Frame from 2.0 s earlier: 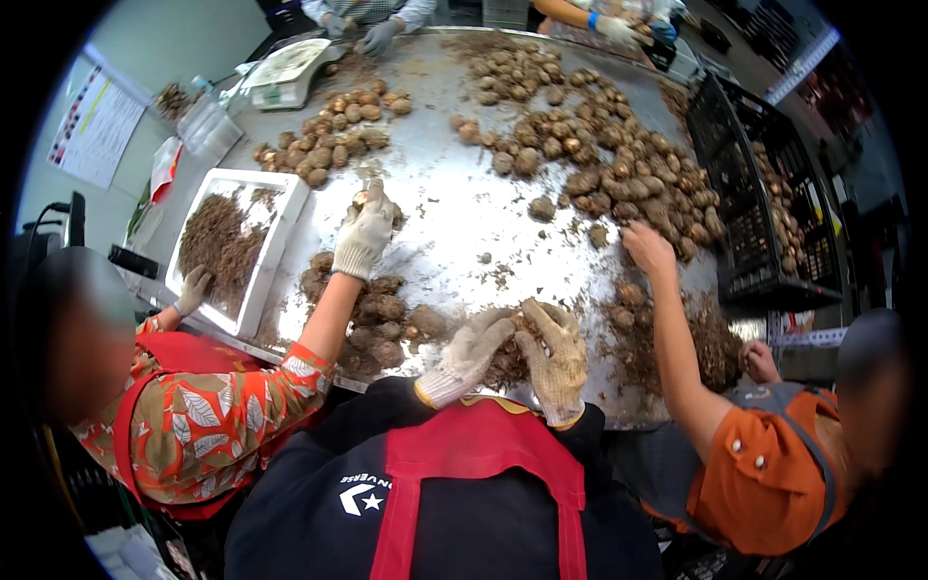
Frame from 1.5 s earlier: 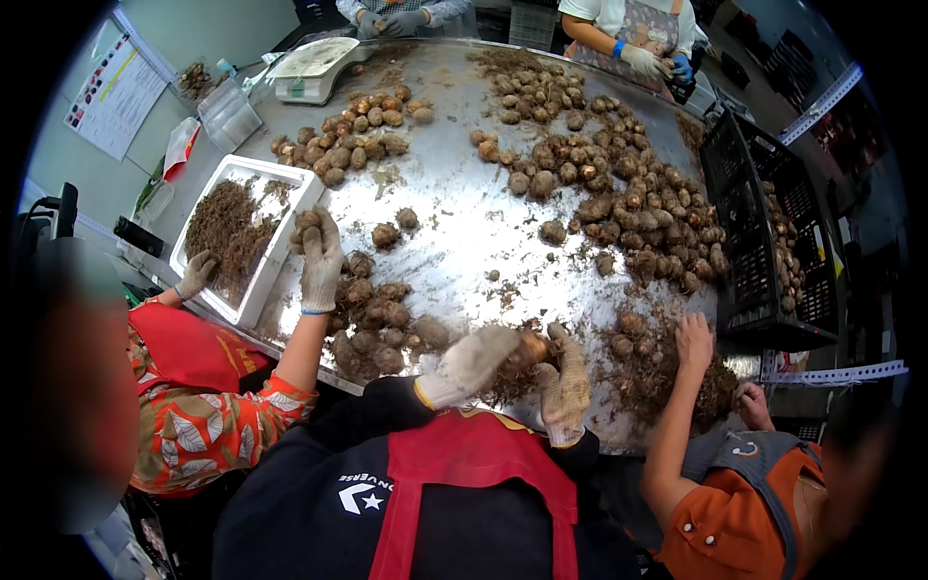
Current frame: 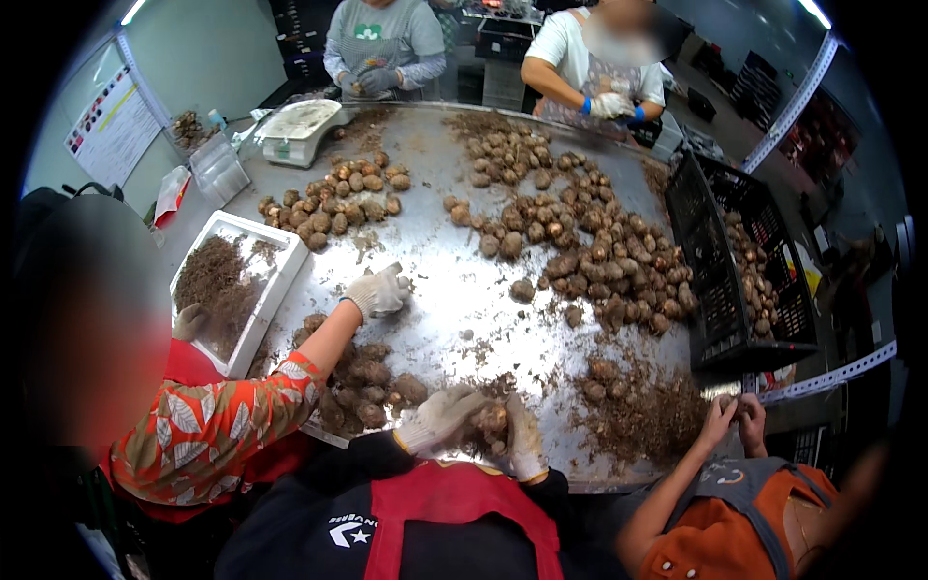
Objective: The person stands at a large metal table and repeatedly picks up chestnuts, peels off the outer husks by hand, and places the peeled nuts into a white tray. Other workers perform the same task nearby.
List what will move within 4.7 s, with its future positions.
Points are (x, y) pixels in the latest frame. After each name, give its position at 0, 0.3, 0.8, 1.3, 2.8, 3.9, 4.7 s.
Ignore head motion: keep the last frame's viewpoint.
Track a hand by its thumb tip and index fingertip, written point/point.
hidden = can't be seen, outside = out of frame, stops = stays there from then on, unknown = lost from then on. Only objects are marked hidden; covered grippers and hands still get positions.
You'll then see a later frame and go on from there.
large oblong brown taro: (493, 420) (492, 418) (501, 412) (500, 465) outside hidden hidden
left hand: (483, 408)/(481, 398) (423, 412)/(422, 406) (426, 427)/(419, 429) (422, 417)/(416, 400) (610, 447)/(617, 430) (607, 432)/(611, 420) (462, 420)/(459, 401)
right hand: (515, 399)/(491, 414) (514, 402)/(494, 408) (531, 404)/(506, 405) (521, 465)/(492, 462) outside outside outside

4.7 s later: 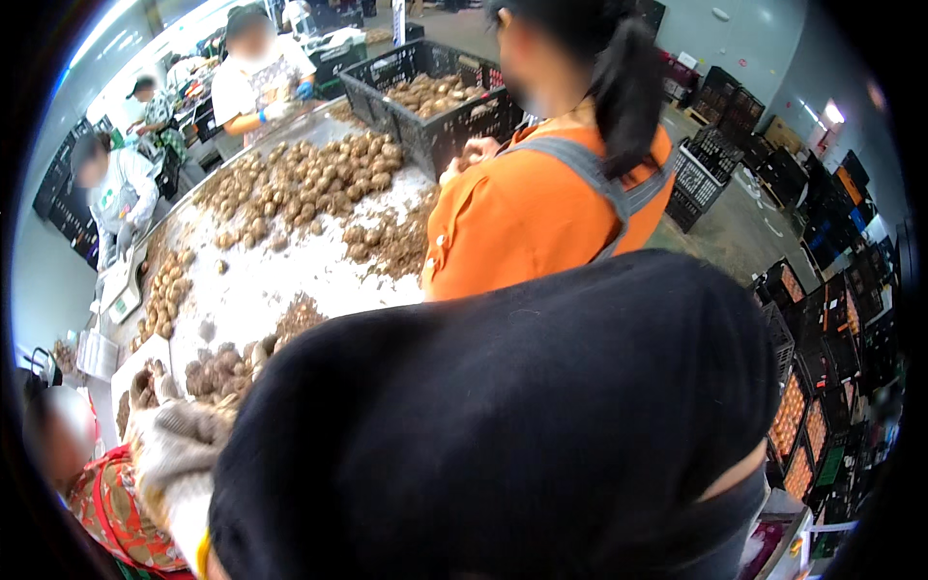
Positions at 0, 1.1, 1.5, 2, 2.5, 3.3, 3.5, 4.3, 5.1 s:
large oblong brown taro: hidden (265, 324) (269, 327) (257, 324) (272, 325) (282, 307) (279, 299) (283, 294) (272, 293)
left hand: (282, 337)/(272, 328) (235, 317)/(252, 307) (258, 321)/(258, 323) (250, 331)/(247, 323) (262, 316)/(270, 328) (278, 312)/(270, 299) (265, 292)/(268, 290) (263, 294)/(273, 299) (253, 291)/(268, 293)
right hand: (356, 349)/(371, 327) (262, 303)/(277, 315) (264, 293)/(269, 319) (248, 312)/(239, 305) (275, 317)/(264, 307) (271, 297)/(269, 288) (280, 271)/(274, 294) (289, 286)/(294, 283) (269, 306)/(270, 264)

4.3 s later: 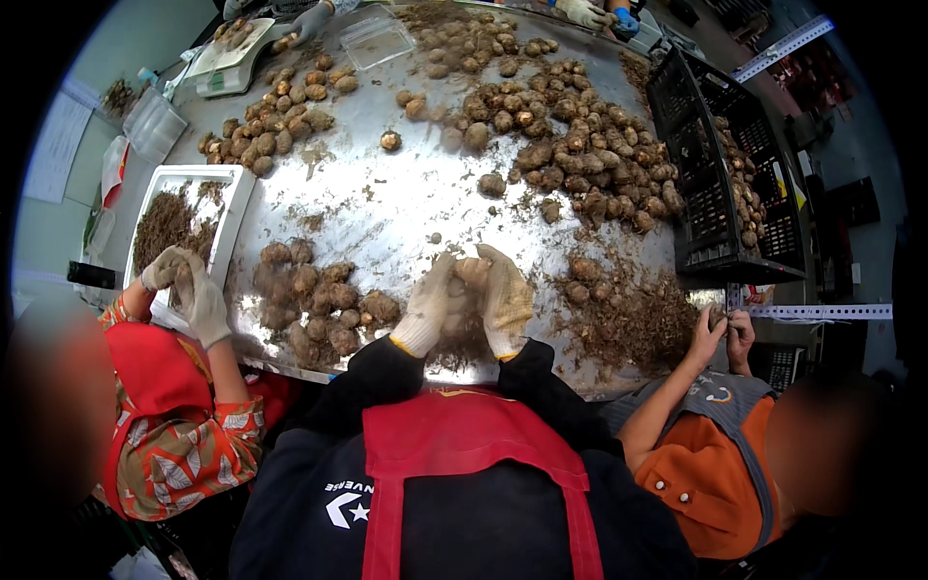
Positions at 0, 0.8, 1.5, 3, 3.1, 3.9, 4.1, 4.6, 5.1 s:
large oblong brown taro: (468, 277) (472, 301) (457, 312) (456, 333) (457, 335) (475, 333) (469, 326) (466, 326) (338, 169)
left hand: (444, 258)/(454, 276) (443, 268)/(458, 279) (449, 287)/(455, 278) (455, 296)/(453, 297) (456, 292)/(452, 296) (454, 301)/(468, 302) (449, 295)/(459, 296) (451, 284)/(458, 295) (317, 147)/(345, 149)
right hand: (483, 275)/(487, 265) (460, 320)/(496, 266) (465, 302)/(466, 281) (465, 317)/(462, 292) (463, 315)/(460, 291) (501, 292)/(478, 291) (491, 306)/(479, 296) (480, 334)/(481, 317) (524, 332)/(523, 327)

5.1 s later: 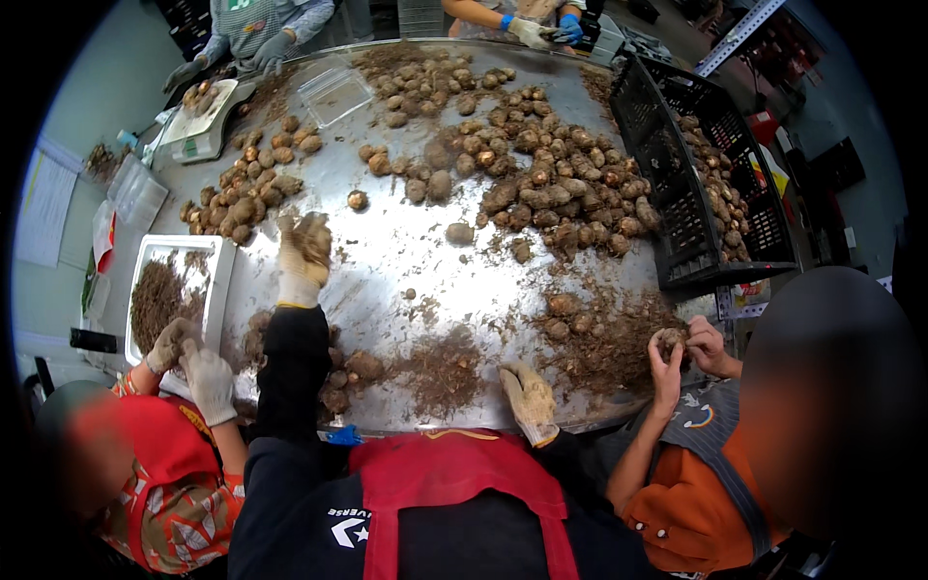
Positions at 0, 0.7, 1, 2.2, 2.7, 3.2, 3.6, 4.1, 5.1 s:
large oblong brown taro: (312, 235) (288, 186) stops
small round taro with a pale tip: (357, 200) (348, 199) (402, 210) hidden hidden hidden hidden hidden hidden
oval brown taro: (416, 190) (416, 190) (414, 190) hidden (464, 355) (460, 354) (467, 354) (430, 372) hidden
left hand: (287, 219)/(314, 216) (369, 206)/(361, 184) (413, 202)/(408, 193) (434, 320)/(460, 326) (441, 335)/(465, 339) (426, 326)/(465, 342) (432, 328)/(467, 334) (400, 354)/(421, 351) (341, 441)/(340, 437)
right hand: (506, 377)/(506, 370) (518, 378)/(518, 370) (499, 354)/(497, 340) (460, 344)/(444, 318) (478, 333)/(444, 320) (467, 365)/(458, 322) (462, 375)/(471, 328) (464, 367)/(465, 330) unknown

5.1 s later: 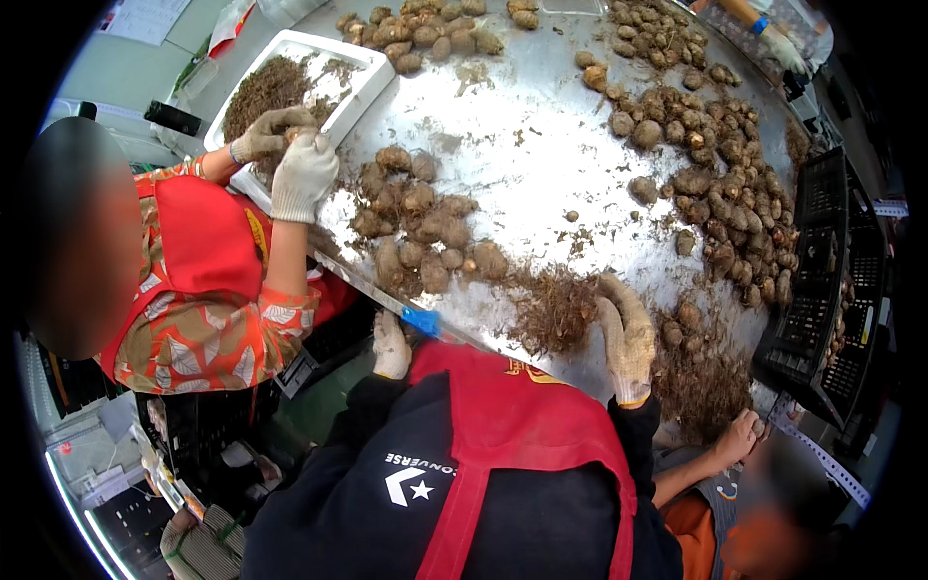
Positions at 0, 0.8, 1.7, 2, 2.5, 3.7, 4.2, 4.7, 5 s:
small round taro with a pale tip: hidden hidden hidden (397, 332) (460, 280) hidden (460, 65) (537, 19) (537, 19)
oval brown taro: hidden hidden hidden hidden hidden hidden hidden (525, 224) (558, 233)
left hand: (397, 315)/(397, 310) (388, 298)/(399, 297) (415, 311)/(407, 298) (375, 311)/(390, 312) (434, 250)/(471, 261) (554, 263)/(562, 255) (444, 65)/(476, 75) (519, 182)/(540, 194) (559, 197)/(569, 210)

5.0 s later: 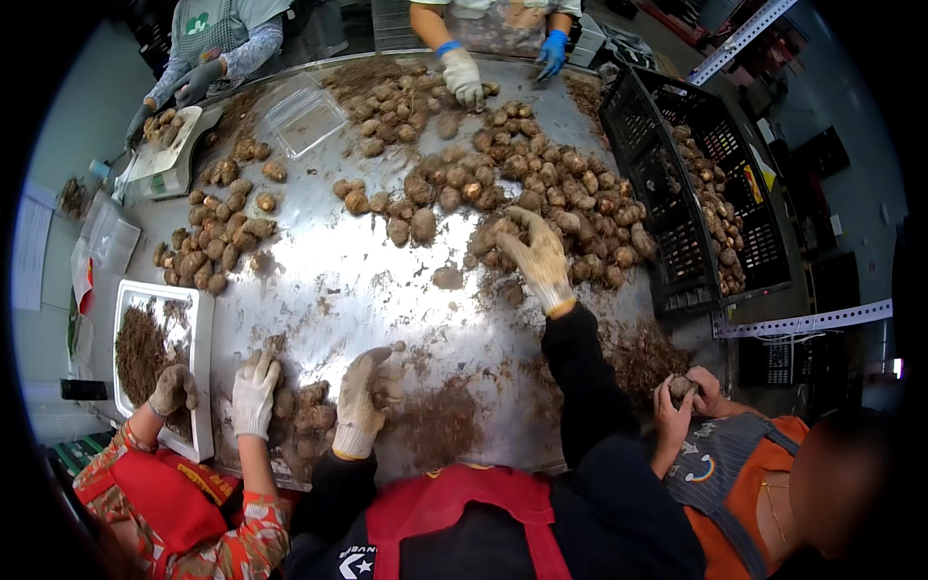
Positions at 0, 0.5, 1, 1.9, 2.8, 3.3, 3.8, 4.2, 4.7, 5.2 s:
oval brown taro: (386, 383) (432, 412) (434, 438) hidden hidden hidden hidden hidden hidden hidden
hairy brown taro: (512, 232) (453, 393) (464, 412) (438, 433) hidden hidden hidden (465, 431) (480, 438) (503, 444)
left hand: (365, 358)/(386, 353) (422, 384)/(437, 373) (410, 411)/(439, 402) (422, 402)/(423, 397) (403, 381)/(441, 380) (448, 411)/(444, 391) (455, 430)/(451, 406) (456, 419)/(457, 408) (456, 409)/(458, 406) (450, 408)/(451, 415)
right hand: (495, 235)/(514, 212) (439, 404)/(439, 374) (472, 395)/(464, 386) (418, 411)/(416, 383) (420, 422)/(414, 387) (432, 429)/(420, 392) (482, 412)/(448, 393) (489, 411)/(457, 389) (495, 427)/(485, 382) (521, 424)/(499, 390)

